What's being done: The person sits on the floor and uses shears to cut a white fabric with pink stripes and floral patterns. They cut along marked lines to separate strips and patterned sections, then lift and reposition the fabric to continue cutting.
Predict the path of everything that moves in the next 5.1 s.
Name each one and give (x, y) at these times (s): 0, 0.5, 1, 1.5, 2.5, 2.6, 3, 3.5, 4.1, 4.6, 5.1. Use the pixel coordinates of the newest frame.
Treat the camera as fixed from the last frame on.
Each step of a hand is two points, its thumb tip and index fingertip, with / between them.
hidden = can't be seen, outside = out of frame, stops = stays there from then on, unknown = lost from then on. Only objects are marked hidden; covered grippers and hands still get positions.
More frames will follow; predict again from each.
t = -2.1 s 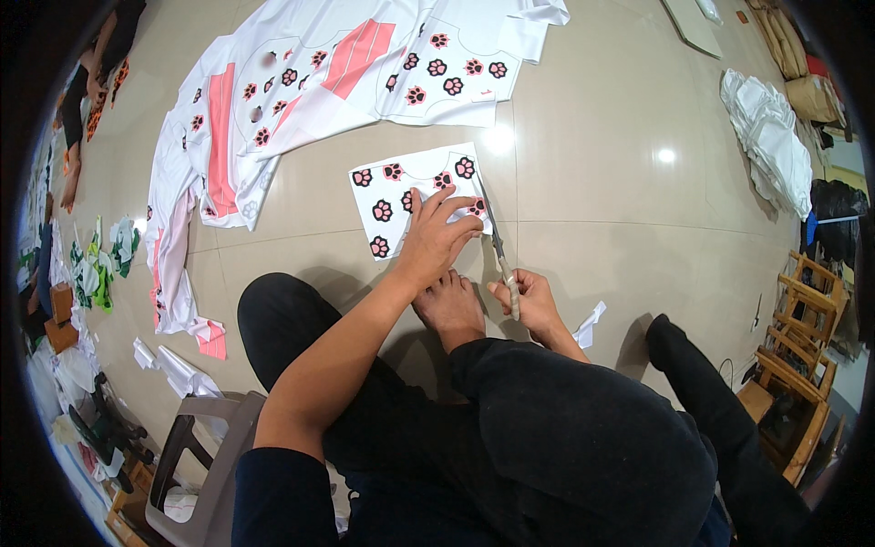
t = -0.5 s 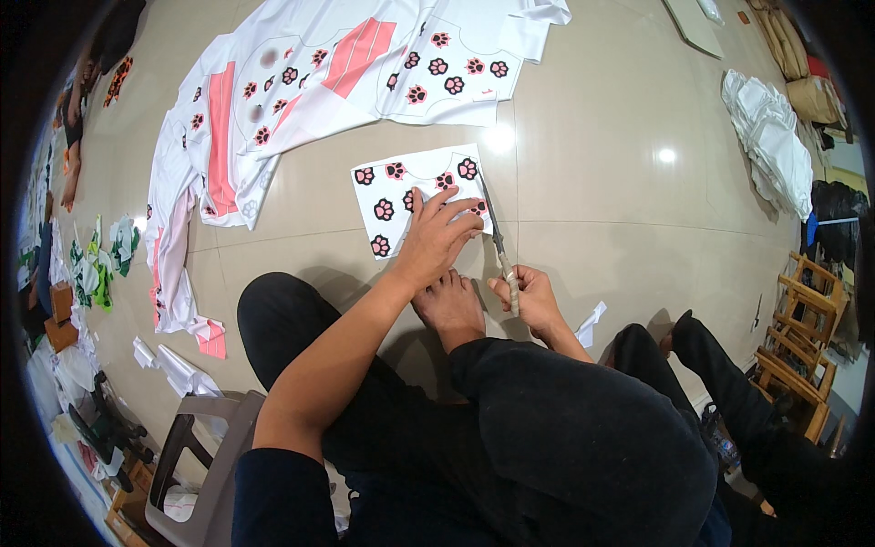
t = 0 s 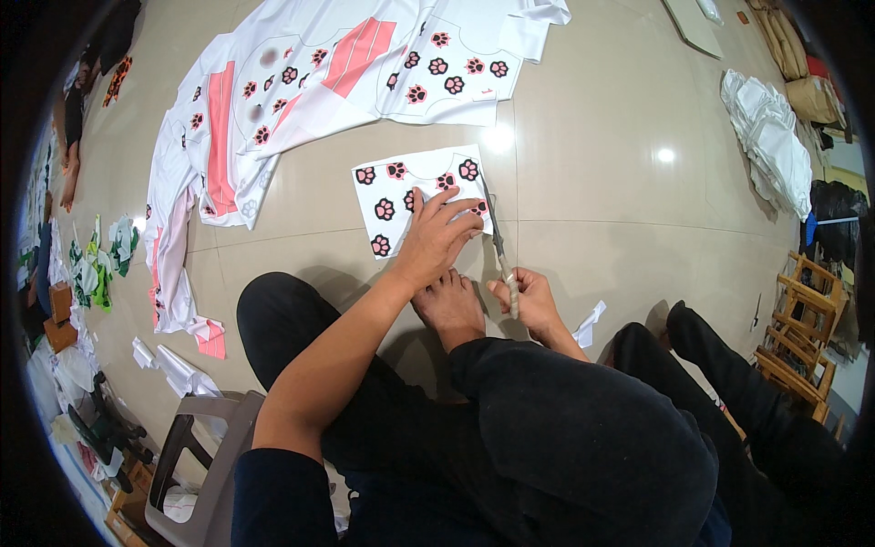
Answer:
large metal shears: (502, 250) (501, 242) (501, 243) (500, 247) (502, 246) (501, 246) (500, 237) stops
right hand: (490, 281)/(499, 288) (489, 276)/(499, 283) (489, 276)/(498, 281) (488, 281)/(498, 287) (488, 279)/(496, 284) (487, 279)/(496, 284) (487, 271)/(495, 276) (486, 271)/(496, 278) (486, 269)/(495, 276) stops

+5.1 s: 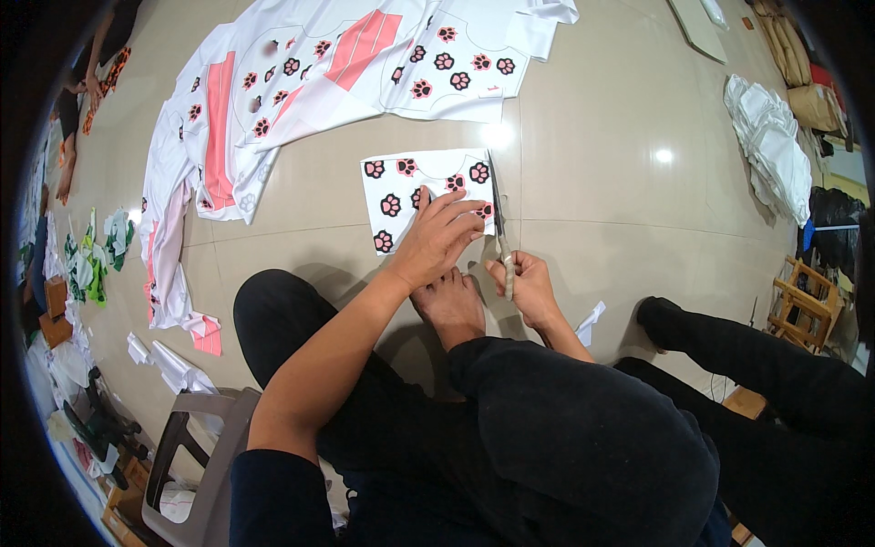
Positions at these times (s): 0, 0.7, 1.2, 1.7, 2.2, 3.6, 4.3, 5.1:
large metal shears: (500, 230) (500, 223) (514, 237) (525, 281) (519, 273) (505, 253) stops
small paw-print fabric piece: (427, 200) (426, 200) (431, 200) (419, 185) (418, 181) stops
left hand: (474, 235)/(475, 228) (473, 236)/(475, 229) (469, 227)/(461, 208) (431, 215)/(440, 159) (461, 216)/(458, 203) (461, 221)/(460, 215) stops
right hand: (486, 262)/(496, 271) (487, 256)/(495, 266) (499, 272)/(507, 278) (515, 318)/(521, 321) (512, 309)/(520, 315) (501, 292)/(508, 293) stops

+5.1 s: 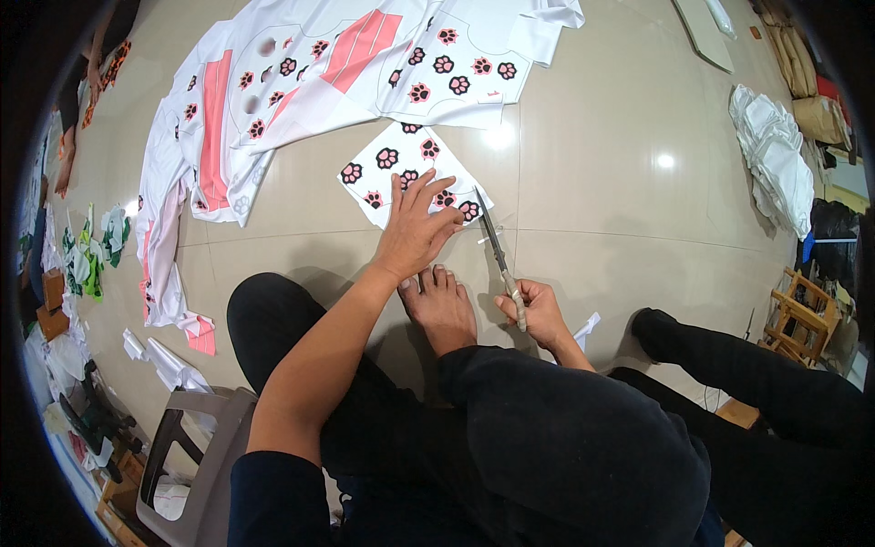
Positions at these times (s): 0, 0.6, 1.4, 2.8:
left hand: (455, 228)/(455, 222) (455, 228)/(455, 222) (456, 228)/(455, 221) (452, 212)/(434, 178)

